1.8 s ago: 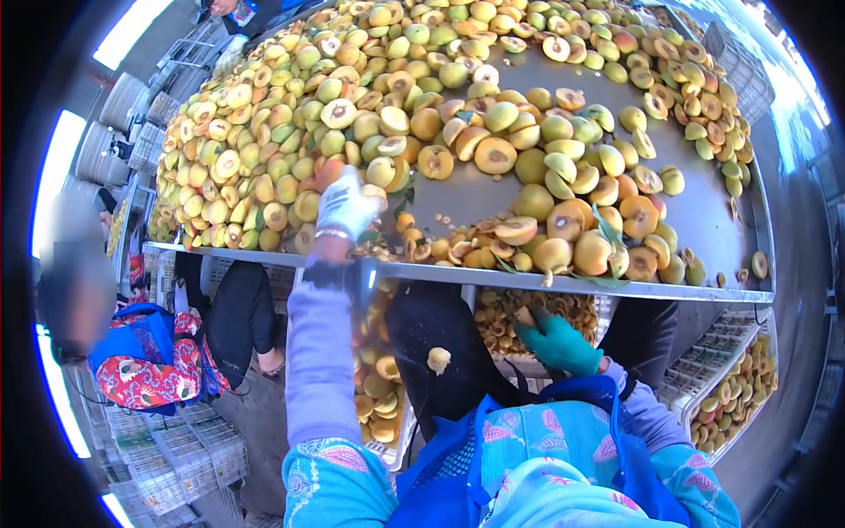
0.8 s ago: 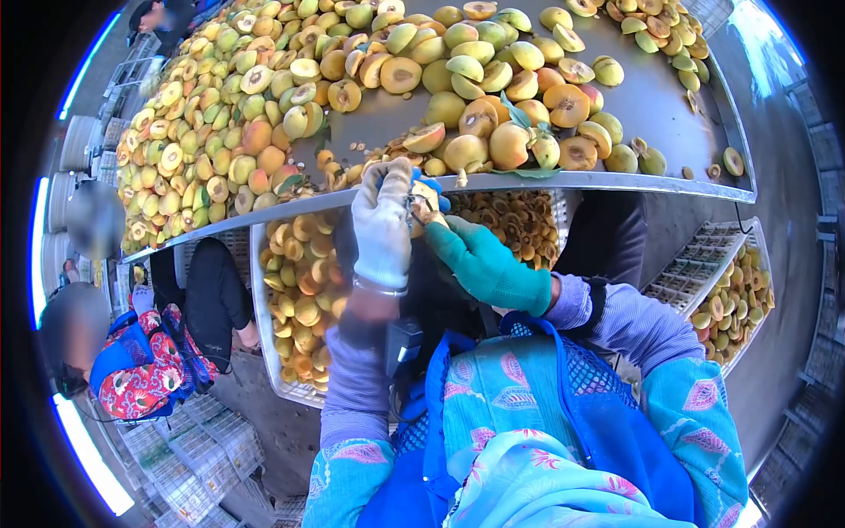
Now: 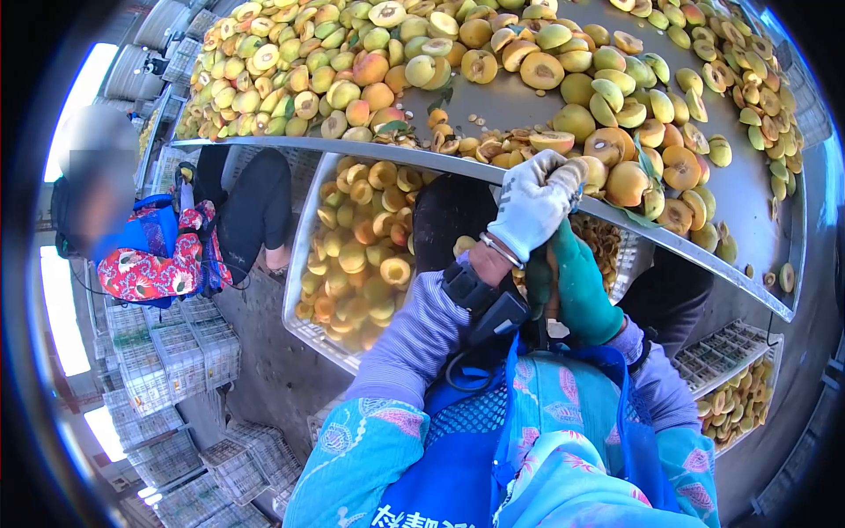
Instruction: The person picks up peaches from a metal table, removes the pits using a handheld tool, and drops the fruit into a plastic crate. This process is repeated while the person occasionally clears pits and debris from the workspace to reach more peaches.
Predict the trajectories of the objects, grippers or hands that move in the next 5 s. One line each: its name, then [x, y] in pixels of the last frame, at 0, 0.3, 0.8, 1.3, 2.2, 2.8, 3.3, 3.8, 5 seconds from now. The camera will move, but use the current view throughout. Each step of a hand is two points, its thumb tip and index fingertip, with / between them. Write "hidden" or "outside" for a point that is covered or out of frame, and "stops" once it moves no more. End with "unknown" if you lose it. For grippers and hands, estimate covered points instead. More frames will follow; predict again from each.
wooden-handled pitting tool: [553, 284] [555, 244] [557, 263] [563, 244] [566, 205] [546, 220] [533, 238] [513, 228] [563, 192]
yellow peach half: [479, 66] [479, 66] [479, 66] [479, 66] [538, 186] [543, 201] [402, 213] hidden hidden
yellow peach half: [541, 70] [541, 70] [541, 70] [541, 70] [541, 70] [541, 70] [541, 70] [541, 70] [540, 169]
left hand: [575, 168]/[577, 173] [565, 161]/[579, 178] [327, 175]/[333, 178] [304, 151]/[300, 157] [529, 150]/[546, 149] [550, 158]/[560, 168] [369, 179]/[398, 181] [334, 186]/[330, 190] [526, 131]/[552, 138]
right hand: [560, 222]/[537, 249] [568, 215]/[552, 246] [565, 246]/[551, 269] [553, 207]/[547, 228] [562, 217]/[565, 211] [539, 217]/[524, 239] [548, 230]/[539, 265] [512, 217]/[506, 242] [553, 203]/[557, 199]

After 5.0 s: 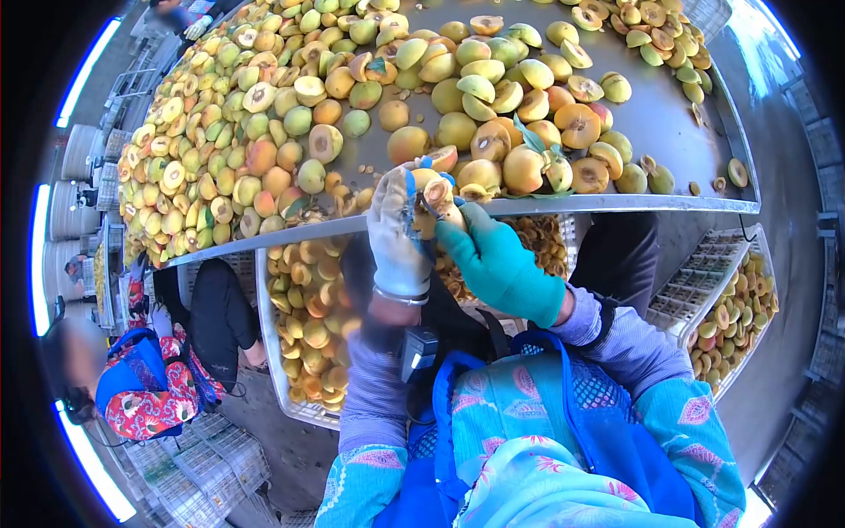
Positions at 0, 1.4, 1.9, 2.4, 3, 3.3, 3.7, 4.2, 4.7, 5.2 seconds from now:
wooden-handled pitting tool: [450, 214] [445, 225] [411, 270] [449, 247] [454, 248] [463, 234] [416, 194] [435, 207] [444, 206] [444, 213]
yellow peach half: [428, 198] [444, 197] [433, 222] hidden hidden hidden hidden hidden hidden hidden
yellow peach half: [325, 143] [325, 143] [325, 143] [325, 143] [325, 143] [328, 113] [400, 157] [409, 190] [421, 196] [434, 190]
left hand: [391, 175]/[421, 167] [425, 165]/[439, 167] [375, 206]/[412, 202] [267, 305]/[269, 308] [238, 257]/[235, 262] [346, 133]/[336, 115] [362, 147]/[367, 131] [417, 187]/[381, 158] [403, 172]/[401, 171] [423, 174]/[408, 162]
right hand: [442, 231]/[449, 222] [438, 237]/[440, 257] [423, 252]/[422, 294] [457, 232]/[447, 264] [452, 228]/[444, 262] [450, 225]/[450, 253] [411, 208]/[418, 207] [433, 230]/[432, 219] [442, 243]/[430, 210] [434, 220]/[429, 245]

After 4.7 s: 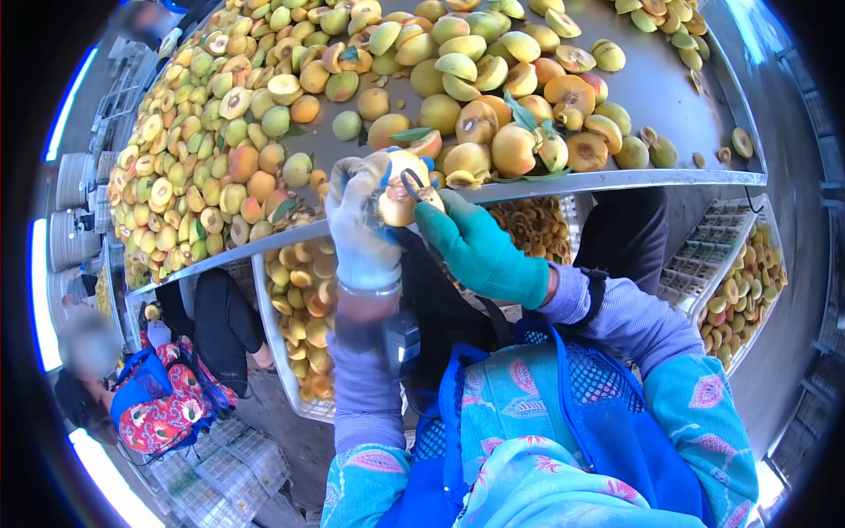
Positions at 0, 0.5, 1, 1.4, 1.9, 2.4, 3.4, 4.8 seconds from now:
wooden-handled pitting tool: [428, 198] [427, 206] [446, 220] [463, 232] [486, 250] [485, 272] [462, 254] [414, 229]
yellow peach half: [403, 189] [416, 182] [443, 171] [468, 161] [501, 149] [513, 188] hidden hidden
left hand: [378, 167]/[376, 166] [399, 167]/[382, 156] [416, 153]/[419, 148] [457, 134]/[462, 144] [490, 155]/[498, 158] [513, 184]/[521, 164] [315, 380]/[308, 383] [360, 191]/[376, 167]
right hand: [429, 238]/[414, 204] [416, 216]/[415, 241] [432, 210]/[438, 248] [444, 194]/[437, 239] [491, 216]/[490, 266] [501, 250]/[491, 294] [466, 227]/[455, 259] [405, 244]/[410, 246]

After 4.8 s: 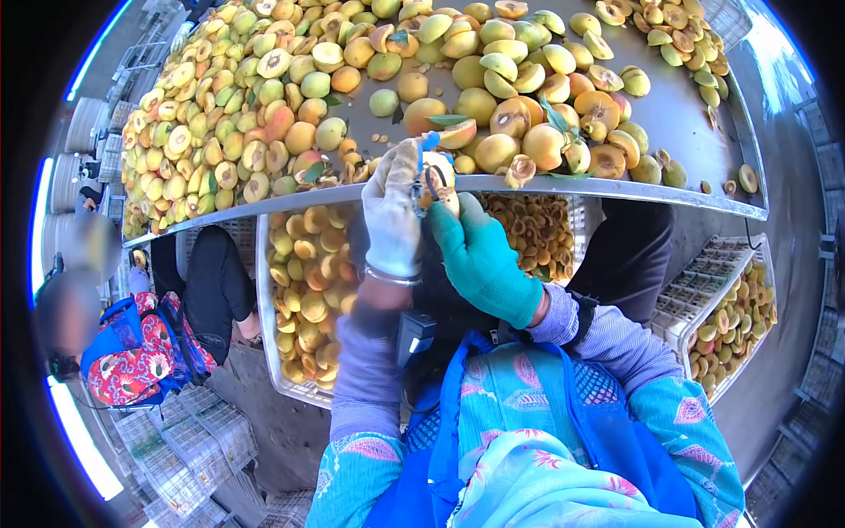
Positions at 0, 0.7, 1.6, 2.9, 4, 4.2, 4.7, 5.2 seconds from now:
wooden-handled pitting tool: [446, 199] [463, 206] [509, 225] [448, 190] [456, 214] [462, 222] [472, 199] [475, 200]
yellow peach half: [436, 178] [460, 179] [507, 187] hidden hidden hidden hidden hidden
yellow peach half: hidden hidden hidden [270, 169] [452, 186] [462, 194] [470, 175] [478, 173]
left hand: [402, 153]/[418, 136] [448, 140]/[464, 147] [475, 158]/[485, 147] [282, 165]/[264, 157] [437, 157]/[449, 153] [460, 164]/[463, 168] [446, 143]/[467, 143] [472, 138]/[486, 140]
right hand: [437, 210]/[438, 216] [443, 250]/[439, 225] [522, 212]/[525, 251] [437, 211]/[437, 218] [444, 227]/[449, 225] [447, 237]/[451, 234] [458, 215]/[465, 209] [460, 207]/[457, 222]

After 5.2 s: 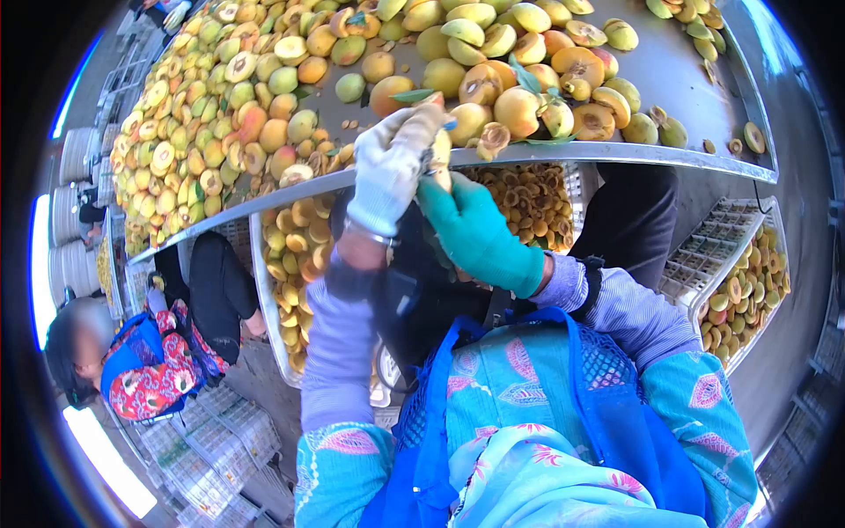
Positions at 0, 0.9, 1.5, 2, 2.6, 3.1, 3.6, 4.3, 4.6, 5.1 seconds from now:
wooden-handled pitting tool: [441, 178] [471, 213] [468, 178] [500, 230] [508, 242] [530, 203] [482, 206] [426, 158] [431, 172] [460, 196]
yellow peach half: [440, 149] [470, 139] [469, 148] [483, 163] hidden hidden hidden hidden hidden hidden
red-blushed peach half: [283, 162] [283, 162] [283, 162] [283, 162] [283, 162] [283, 162] [297, 147] [398, 145] [418, 153] [460, 153]
left hand: [427, 112]/[446, 112] [479, 114]/[482, 116] [464, 115]/[471, 116] [454, 124]/[484, 131] [348, 376]/[337, 375] [262, 257]/[256, 262] [293, 147]/[276, 151] [358, 116]/[396, 104] [380, 115]/[417, 118] [446, 136]/[448, 108]
right hand: [423, 189]/[425, 204] [457, 164]/[454, 206] [451, 196]/[443, 209] [487, 185]/[503, 229] [486, 212]/[488, 229] [508, 177]/[509, 188] [473, 200]/[476, 220] [419, 175]/[430, 159] [422, 188]/[429, 180] [444, 185]/[449, 234]

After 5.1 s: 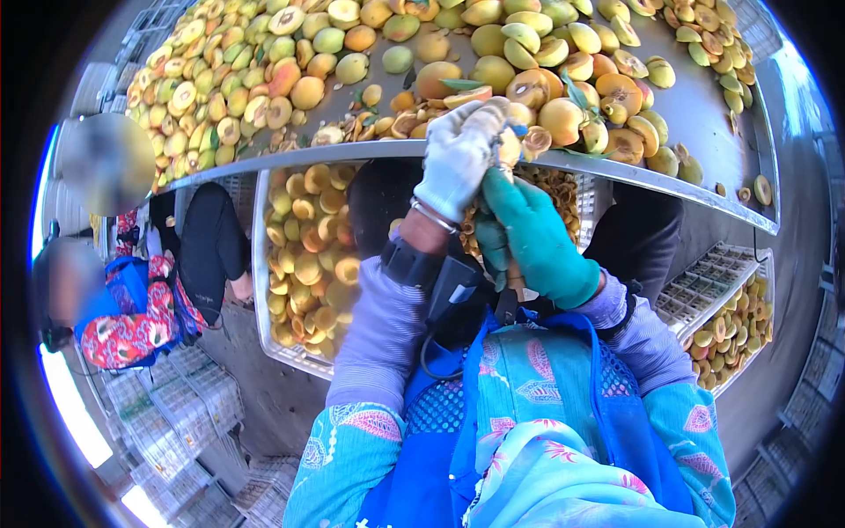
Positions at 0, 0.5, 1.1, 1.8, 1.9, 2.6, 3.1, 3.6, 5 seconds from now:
wooden-handled pitting tool: [507, 185] [513, 210] [512, 225] [454, 148] [464, 148] [479, 162] [488, 162] [513, 157] [509, 233]
red-blushed peach half: [508, 147] [321, 256] hidden hidden hidden hidden hidden hidden hidden
orange-yellow peach half: [308, 92] [308, 92] [308, 92] [425, 131] [435, 135] [478, 135] [484, 137] [501, 134] hidden
left hand: [500, 127]/[507, 101] [303, 250]/[303, 232] [269, 154]/[255, 156] [395, 118]/[406, 100] [407, 114]/[420, 100] [467, 89]/[481, 94] [472, 92]/[488, 98] [475, 89]/[498, 94] [307, 328]/[292, 324]
right hand: [495, 171]/[488, 219] [530, 198]/[524, 225] [504, 186]/[498, 210] [444, 162]/[451, 160] [450, 168]/[457, 162] [457, 176]/[453, 185] [478, 166]/[470, 173] [500, 170]/[505, 168] [502, 200]/[498, 223]

